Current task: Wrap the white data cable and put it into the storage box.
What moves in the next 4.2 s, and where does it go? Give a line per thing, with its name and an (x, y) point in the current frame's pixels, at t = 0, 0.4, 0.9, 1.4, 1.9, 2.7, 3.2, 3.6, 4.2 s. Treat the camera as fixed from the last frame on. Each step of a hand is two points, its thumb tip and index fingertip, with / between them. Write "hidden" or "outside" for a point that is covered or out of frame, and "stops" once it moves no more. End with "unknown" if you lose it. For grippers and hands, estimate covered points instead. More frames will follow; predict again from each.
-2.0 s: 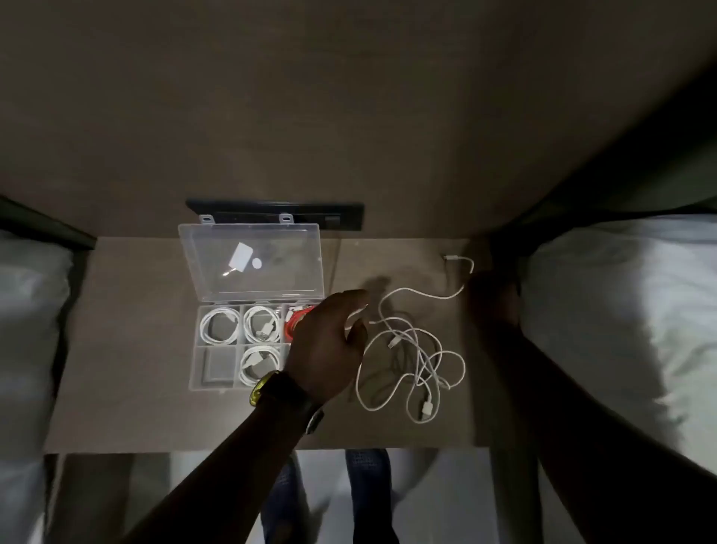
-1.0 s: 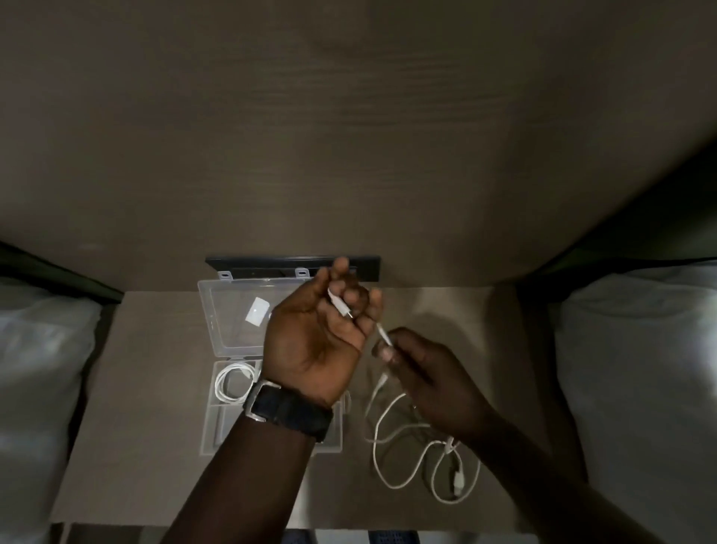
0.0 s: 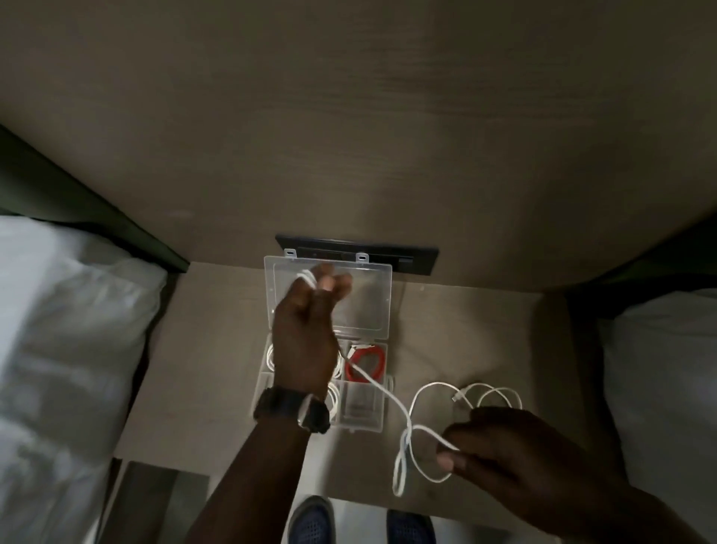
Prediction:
white data cable: (375, 384) (438, 348) (359, 365) (406, 372) (425, 424) (362, 405) (378, 417) (350, 416) (355, 410)
left hand: (326, 282)/(334, 272) (420, 337)/(431, 408) (312, 284)/(337, 287) (382, 309)/(401, 326) (430, 379)/(450, 448) (331, 347)/(353, 368) (364, 375)/(387, 361) (360, 400)/(394, 405) (387, 407)/(394, 423)
right hand: (441, 455)/(462, 458) (485, 275)/(485, 290) (424, 443)/(460, 457) (419, 357)/(422, 382) (445, 370)/(454, 361) (405, 411)/(389, 400) (391, 402)/(387, 391) (374, 443)/(361, 430) (383, 422)/(380, 443)

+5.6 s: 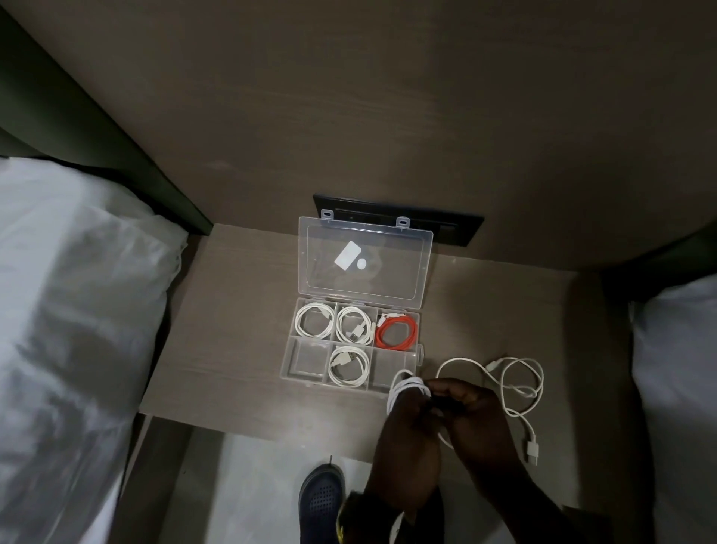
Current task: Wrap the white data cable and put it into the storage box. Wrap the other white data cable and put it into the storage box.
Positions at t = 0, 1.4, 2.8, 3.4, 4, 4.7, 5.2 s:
white data cable: (408, 389) (388, 376) (394, 374) stops
white data cable: (506, 395) (506, 395) (506, 395) (506, 395) (506, 395) (498, 367) (490, 368)
left hand: (422, 404)/(425, 405) (369, 369)/(379, 350) (390, 392)/(382, 365) (385, 388)/(384, 363) (379, 385)/(391, 363) (448, 361)/(460, 348) (459, 364)/(475, 360)
right hand: (424, 411)/(412, 392) (398, 366)/(391, 355) (401, 401)/(401, 371) (400, 378)/(399, 354) (468, 392)/(460, 381) (501, 370)/(494, 364) (490, 400)/(487, 404)

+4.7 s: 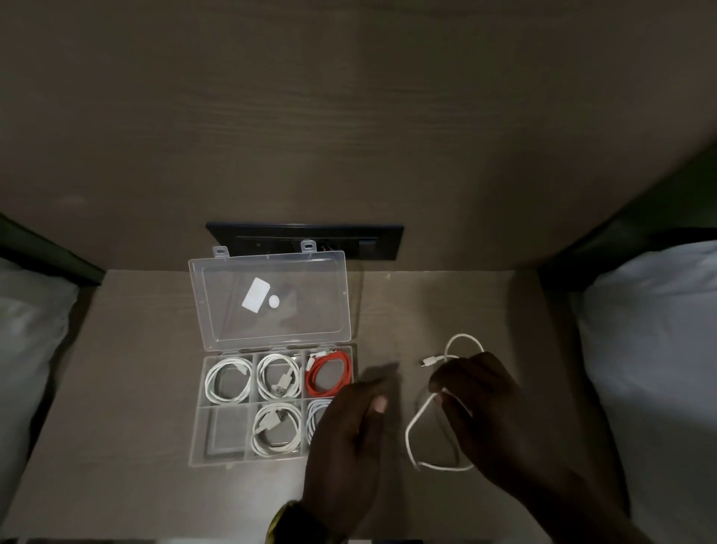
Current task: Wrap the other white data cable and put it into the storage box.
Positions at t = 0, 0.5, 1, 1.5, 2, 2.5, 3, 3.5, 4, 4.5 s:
white data cable: (439, 398) (431, 397) (475, 399) (469, 442) (393, 434) (386, 422) (329, 522) outside (186, 493) (259, 465)
left hand: (381, 402)/(393, 382) (398, 399)/(414, 392) (414, 415)/(407, 385) (440, 395)/(449, 384) (338, 322)/(358, 296) (343, 362)/(378, 376) (326, 462)/(337, 493) (198, 424)/(217, 414) (272, 439)/(271, 446) (259, 473)/(268, 517)
right hand: (444, 400)/(434, 395) (433, 443)/(427, 452) (500, 372)/(490, 365) (439, 384)/(420, 373) (419, 474)/(403, 458) (400, 408)/(403, 424) (374, 475)/(384, 463) outside (280, 478)/(321, 500) (419, 352)/(412, 330)

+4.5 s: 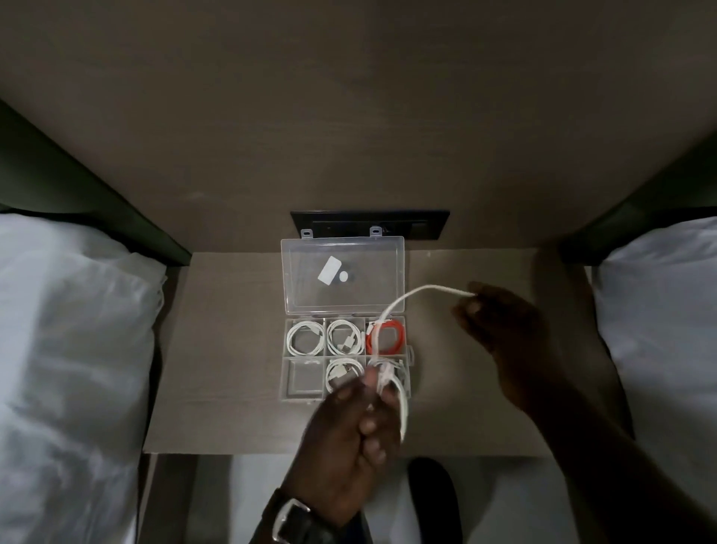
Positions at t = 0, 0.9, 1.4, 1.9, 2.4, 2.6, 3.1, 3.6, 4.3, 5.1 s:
white data cable: (390, 359) (387, 349) (350, 375) (309, 379) (307, 373) (307, 375) (301, 383) stops
left hand: (381, 371)/(390, 396) (368, 331)/(393, 339) (314, 345)/(339, 358) (288, 351)/(306, 372) (281, 368)/(287, 376) (285, 377)/(290, 371) (283, 381)/(281, 365) (283, 372)/(279, 372) (285, 391)/(288, 377) (277, 405)/(290, 371)
right hand: (472, 304)/(467, 287) (404, 350)/(402, 355) (373, 404)/(364, 388) (319, 398)/(313, 393) (317, 368)/(318, 373) (314, 368)/(317, 363) (318, 375)/(307, 363) (310, 399)/(309, 367) (310, 386)/(314, 372) (315, 379)/(319, 371)

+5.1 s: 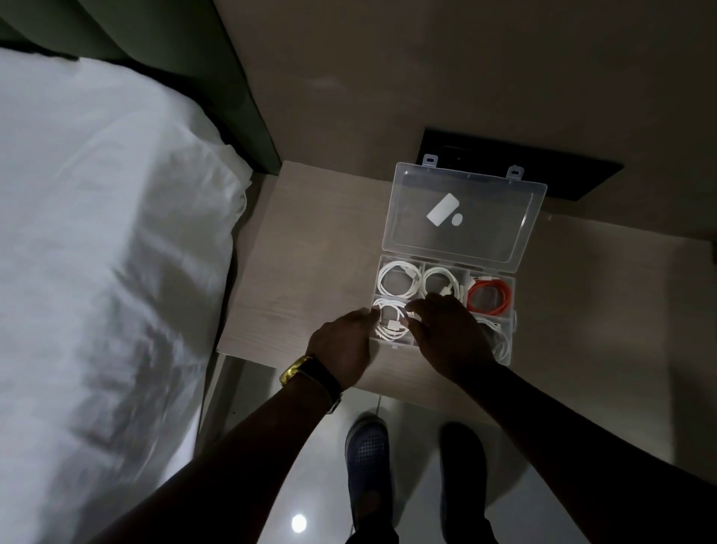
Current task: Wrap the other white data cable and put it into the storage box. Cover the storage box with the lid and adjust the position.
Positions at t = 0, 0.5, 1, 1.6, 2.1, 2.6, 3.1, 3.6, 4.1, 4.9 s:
white data cable: (391, 320) (395, 322) (395, 322) (394, 321) (395, 322) (395, 305) stops
clear plastic storage box with hinged lid: (445, 292) (445, 292) (445, 292) (445, 292) (445, 292) (445, 297) (439, 297) (438, 297) (456, 262) (471, 231)
left hand: (365, 337)/(380, 307) (372, 334)/(378, 320) (388, 336)/(381, 324) (387, 329)/(382, 310) (381, 318)/(376, 314) (372, 211)/(387, 203) (392, 333)/(388, 302) (397, 329)/(387, 303) (425, 291)/(401, 229) (433, 252)/(422, 208)
right hand: (409, 321)/(411, 314) (451, 305)/(447, 308) (419, 342)/(414, 327) (402, 329)/(415, 322) (429, 315)/(431, 317) (618, 205)/(573, 219) (479, 355)/(490, 317) (473, 352)/(487, 318) (492, 316)/(520, 267) (515, 274)/(533, 234)

